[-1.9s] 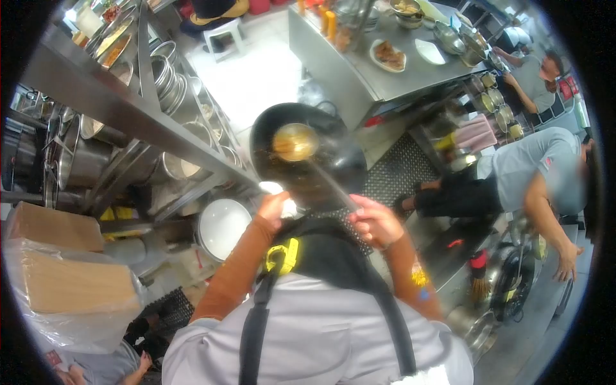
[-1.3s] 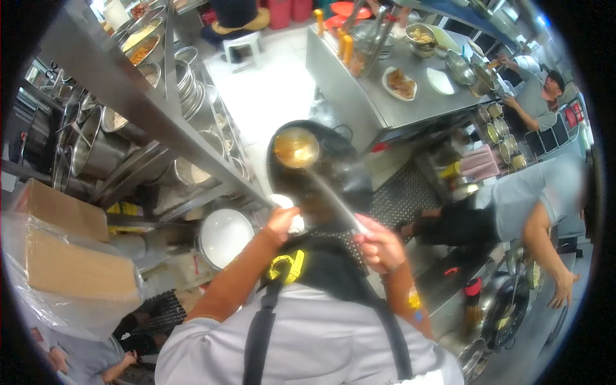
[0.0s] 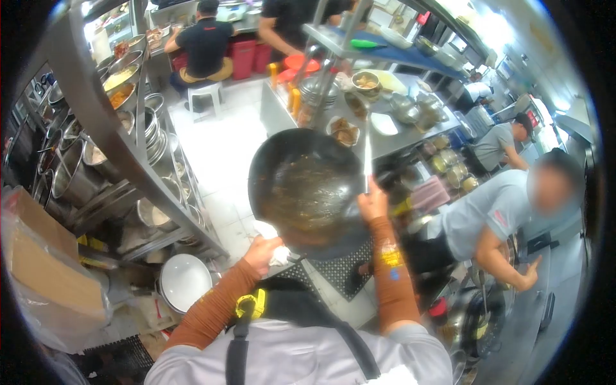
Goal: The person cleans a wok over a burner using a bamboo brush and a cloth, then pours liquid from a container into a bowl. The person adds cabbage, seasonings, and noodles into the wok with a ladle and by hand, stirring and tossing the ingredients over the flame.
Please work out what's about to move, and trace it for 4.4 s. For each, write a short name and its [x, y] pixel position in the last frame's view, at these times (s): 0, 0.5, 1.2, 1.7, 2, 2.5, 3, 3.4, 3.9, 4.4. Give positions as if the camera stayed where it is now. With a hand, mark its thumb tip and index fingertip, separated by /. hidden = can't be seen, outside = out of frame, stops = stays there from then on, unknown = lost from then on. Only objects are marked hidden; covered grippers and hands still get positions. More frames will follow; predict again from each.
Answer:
black wok: [311, 193] [316, 203] [430, 329] outside stops
long steel ladle: [367, 142] [368, 147] outside hidden hidden hidden outside outside outside outside
crumpled white cloth: [272, 242] [270, 247] [296, 310] outside outside outside [367, 380] [363, 384] outside outside
left hand: [283, 242]/[285, 240] [285, 248]/[287, 246] [306, 360]/[308, 360] outside outside outside outside outside outside outside
right hand: [364, 195]/[371, 176] [365, 203]/[370, 186] outside unknown

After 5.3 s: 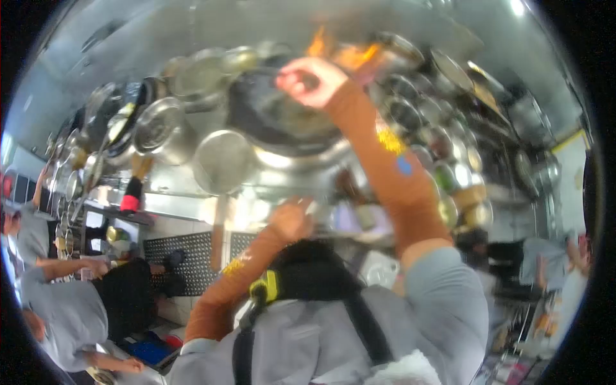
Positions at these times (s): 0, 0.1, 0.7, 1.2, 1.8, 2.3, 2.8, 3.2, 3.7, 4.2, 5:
long steel ladle: [262, 70] [289, 86] [367, 107] [331, 126] [337, 117] [342, 116] [341, 107] [353, 117] [349, 140] [368, 209] [349, 202]
crumpled white cloth: [300, 206] [253, 211] stops
bamboo brush with pale handle: [354, 197] [354, 197] [344, 192] [255, 154] [283, 109] [290, 112] [261, 77] [275, 101] [278, 111] [274, 125] [295, 92]
left hand: [309, 218]/[309, 197] [347, 231]/[354, 213] [342, 203]/[339, 197] [220, 190]/[224, 171] [275, 121]/[277, 113] [286, 124]/[290, 113] [256, 79]/[258, 68] [264, 94]/[265, 89] [276, 111]/[278, 106] [271, 126]/[259, 102] [267, 168]/[259, 151]
right hand: [288, 69]/[284, 76] [314, 91]/[313, 94] [391, 155]/[385, 130] [371, 168]/[362, 150] [382, 155]/[380, 138] [387, 150]/[388, 146] [394, 148]/[393, 133] [413, 158]/[414, 153] [390, 197]/[395, 194] [363, 251]/[370, 250] [290, 103]/[299, 91]

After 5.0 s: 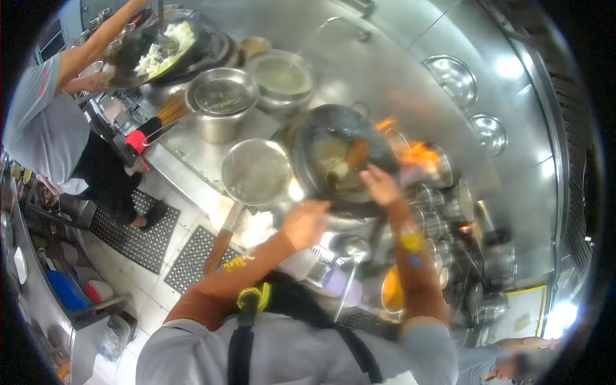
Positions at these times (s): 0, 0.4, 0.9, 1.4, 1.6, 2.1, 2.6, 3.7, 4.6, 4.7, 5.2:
black wok: [345, 160] [345, 160] [345, 160] [345, 160] [345, 160] [345, 160] [345, 160] [339, 157] [333, 154] [332, 157] [342, 150]
crumpled white cloth: [258, 229] [260, 226] [258, 233] [280, 214] [279, 221] [277, 219] [305, 222] [295, 190] [277, 165] [276, 160] [298, 133]
bamboo brush with pale handle: [360, 160] [355, 150] [375, 169] [352, 172] [347, 147] [337, 147] [338, 162] [364, 139] [385, 221] [392, 230] [396, 247]
left hand: [325, 221]/[326, 202] [292, 227]/[291, 214] [269, 241]/[270, 222] [270, 237]/[266, 215] [279, 243]/[285, 222] [275, 232]/[283, 226] [305, 215]/[312, 227] [328, 184]/[327, 186] [308, 179]/[307, 179] [309, 177]/[307, 177] [321, 169]/[309, 151]
right hand: [365, 175]/[371, 167] [336, 159]/[347, 162] [396, 187]/[393, 186] [365, 179]/[366, 180] [352, 147]/[352, 152] [353, 161]/[352, 162] [346, 179]/[345, 171] [361, 153]/[364, 152] [380, 249]/[388, 240] [387, 254]/[390, 247] [397, 263]/[396, 259]

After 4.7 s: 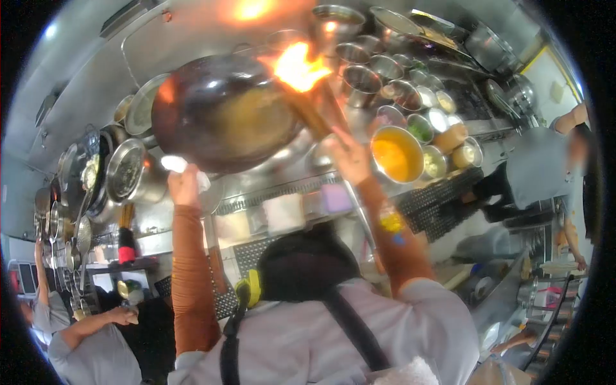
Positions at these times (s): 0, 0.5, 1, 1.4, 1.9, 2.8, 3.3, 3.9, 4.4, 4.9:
black wok: [229, 114] [223, 104] [247, 98] [229, 108] [245, 105] stops
crumpled white cloth: [183, 170] [167, 143] [210, 159] [172, 159] [231, 148] [243, 218] stops
bamboo brush with pale handle: [311, 117] [334, 126] [305, 105] [322, 119] [324, 180] stops
purple cloth: [337, 198] [337, 198] [337, 198] [337, 198] [337, 198] [337, 198] [285, 247] [279, 261] hidden hidden
left hand: [192, 164]/[192, 165] [177, 158]/[164, 155] [207, 191]/[173, 167] [181, 171]/[171, 164] [233, 143]/[234, 146] [239, 223]/[228, 206] [284, 261]/[277, 252] [212, 350]/[200, 348] outside outside
right hand: [329, 143]/[333, 131] [350, 141]/[352, 135] [309, 118]/[313, 116] [348, 136]/[342, 136] [336, 180]/[334, 184] [323, 236]/[325, 231] [287, 241]/[283, 239] [243, 259]/[245, 260] [160, 309]/[161, 305] [165, 310]/[167, 307]

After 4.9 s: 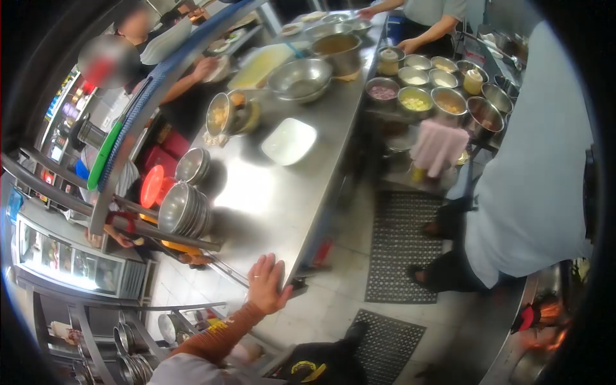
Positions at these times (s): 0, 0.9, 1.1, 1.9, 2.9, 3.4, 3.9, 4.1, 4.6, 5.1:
steel pot of orange liquid: hidden hidden hidden hidden hidden hidden hidden outside [421, 120] [363, 7]
left hand: [288, 289]/[280, 263] [313, 339]/[308, 326] outside unknown
right hand: [437, 282]/[437, 284] outside outside unknown

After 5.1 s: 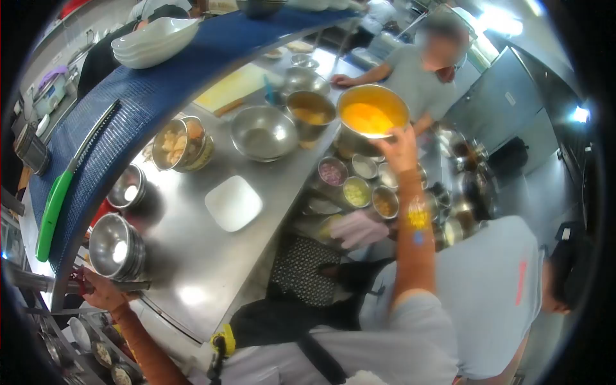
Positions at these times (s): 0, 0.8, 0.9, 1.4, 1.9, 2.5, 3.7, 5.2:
steel pot of orange liquid: [372, 117] [345, 91] [343, 89] [339, 82] [336, 81] [337, 81] [204, 212] [154, 233]
steel bowl of food pieces: [178, 143] [178, 143] [178, 143] [178, 143] [178, 143] [178, 143] [178, 143] [202, 145]
right hand: [375, 141]/[390, 135] [353, 109]/[356, 95] [352, 108]/[354, 94] [355, 103]/[353, 88] [355, 103]/[354, 90] [356, 101]/[355, 91] [252, 238]/[253, 226] [229, 162]/[227, 159]

